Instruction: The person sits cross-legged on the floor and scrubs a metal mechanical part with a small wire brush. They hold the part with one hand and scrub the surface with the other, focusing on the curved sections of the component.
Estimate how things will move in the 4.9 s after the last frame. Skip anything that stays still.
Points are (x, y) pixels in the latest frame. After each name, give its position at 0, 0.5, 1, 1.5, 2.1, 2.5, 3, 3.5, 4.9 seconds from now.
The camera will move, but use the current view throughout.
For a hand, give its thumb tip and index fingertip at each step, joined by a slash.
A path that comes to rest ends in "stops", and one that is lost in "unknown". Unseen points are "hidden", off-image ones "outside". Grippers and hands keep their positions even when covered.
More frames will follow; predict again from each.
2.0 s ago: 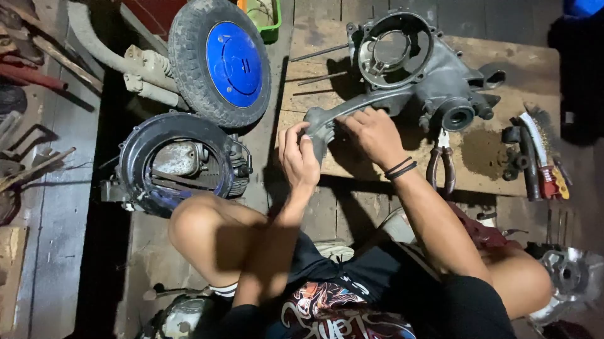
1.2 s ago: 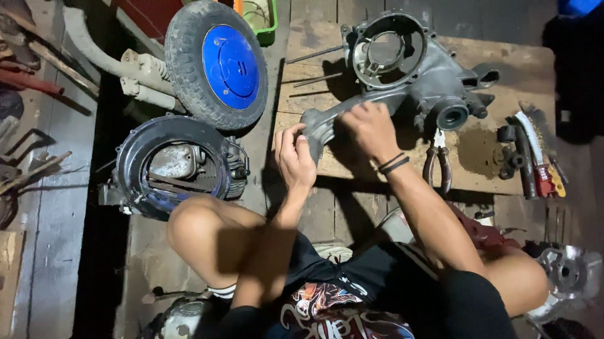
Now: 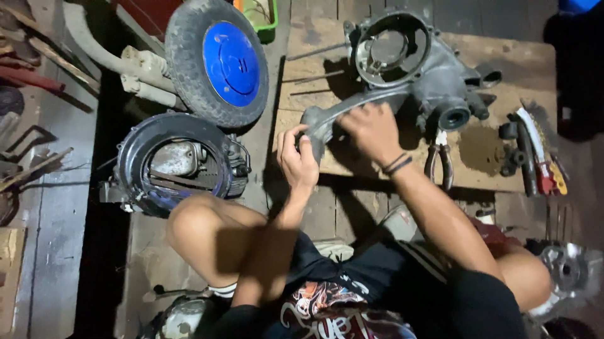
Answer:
right hand: (346, 123)/(342, 122) (337, 131)/(336, 129) (347, 130)/(340, 128) (335, 141)/(340, 138) (342, 135)/(346, 133) (340, 135)/(344, 134) (364, 130)/(365, 121) (351, 132)/(352, 128) (348, 134)/(349, 128)

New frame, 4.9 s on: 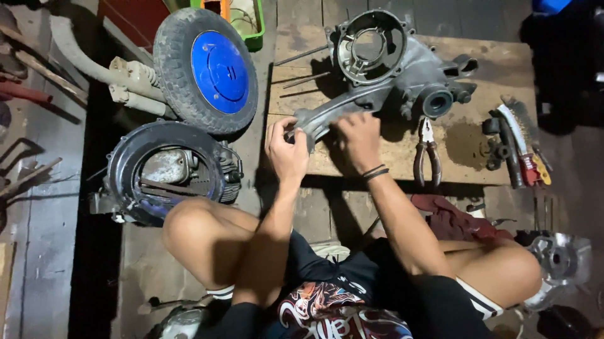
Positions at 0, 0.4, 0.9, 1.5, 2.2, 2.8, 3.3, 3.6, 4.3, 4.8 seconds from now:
right hand: (339, 135)/(339, 129) (331, 139)/(330, 134) (329, 137)/(332, 129) (336, 126)/(335, 120) (344, 121)/(340, 115) (331, 130)/(328, 126) (328, 131)/(328, 126) (340, 129)/(338, 121) (344, 120)/(347, 113) (344, 125)/(342, 113)

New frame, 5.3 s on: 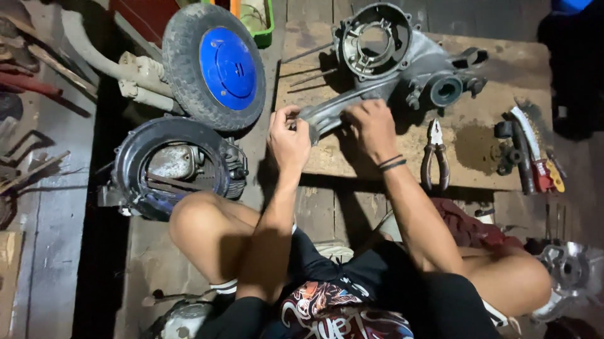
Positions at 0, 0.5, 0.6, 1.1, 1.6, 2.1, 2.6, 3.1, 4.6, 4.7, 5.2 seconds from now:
right hand: (351, 127)/(348, 113) (349, 127)/(345, 115) (339, 131)/(336, 123) (343, 135)/(342, 124) (341, 134)/(341, 123) (336, 125)/(338, 121) (336, 124)/(338, 119) (340, 126)/(345, 122) (337, 127)/(343, 124) (335, 130)/(339, 126) (333, 130)/(337, 124)

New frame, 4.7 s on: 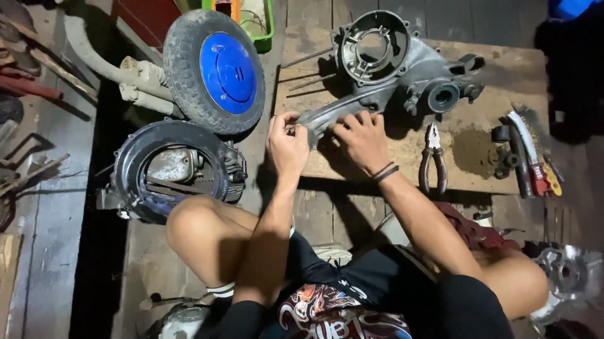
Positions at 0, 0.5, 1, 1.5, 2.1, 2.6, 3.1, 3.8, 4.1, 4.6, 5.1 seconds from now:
right hand: (332, 134)/(337, 129) (331, 134)/(335, 127) (330, 136)/(333, 128) (328, 136)/(333, 126) (331, 131)/(335, 123) (336, 131)/(332, 126) (333, 133)/(330, 127) (332, 133)/(333, 127) (334, 134)/(333, 131) (364, 115)/(362, 113) (353, 138)/(353, 126)

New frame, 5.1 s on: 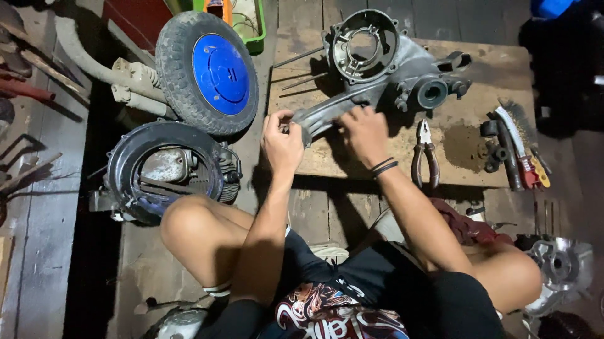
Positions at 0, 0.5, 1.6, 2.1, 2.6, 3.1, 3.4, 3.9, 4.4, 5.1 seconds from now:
small dark scrubbing tool: hidden hidden (343, 117) (340, 130) (334, 130) hidden hidden hidden hidden hidden
left hand: (292, 124)/(291, 115) (292, 125)/(290, 115) (292, 126)/(292, 116) (294, 141)/(291, 129) (296, 142)/(295, 131) (295, 139)/(294, 129) stops
right hand: (346, 135)/(346, 124) (345, 127)/(348, 122) (344, 123)/(343, 114) (342, 130)/(344, 125) (334, 129)/(338, 127) (335, 127)/(338, 127) (328, 134)/(337, 136) (327, 134)/(333, 134) (333, 130)/(337, 130) (331, 126)/(338, 128)

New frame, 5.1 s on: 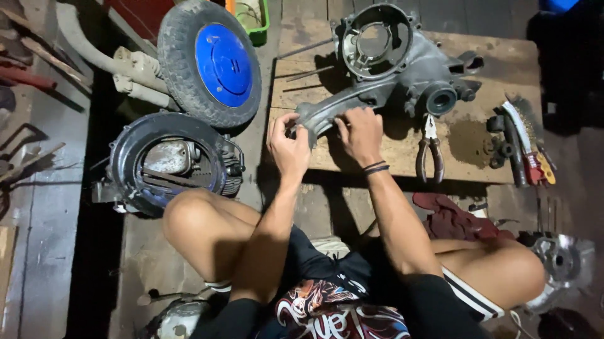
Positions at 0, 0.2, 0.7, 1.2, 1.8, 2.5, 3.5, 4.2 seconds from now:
grey metal engine crankcase: (402, 73) (401, 74) (402, 74) (402, 71) (396, 63) stops
small dark scrubbing tool: hidden hidden hidden hidden (351, 113) (321, 126) (358, 111) (344, 113)
left hand: (300, 127)/(298, 117) (299, 127)/(298, 117) (299, 126)/(297, 116) (299, 125)/(297, 115) (296, 110)/(297, 101) (296, 108)/(297, 97) (297, 112)/(297, 102) (299, 116)/(299, 105)
right hand: (336, 119)/(344, 121) (337, 122)/(342, 123) (336, 120)/(342, 121) (340, 121)/(346, 122) (351, 116)/(351, 108) (329, 131)/(332, 127) (356, 111)/(362, 112) (344, 114)/(349, 109)

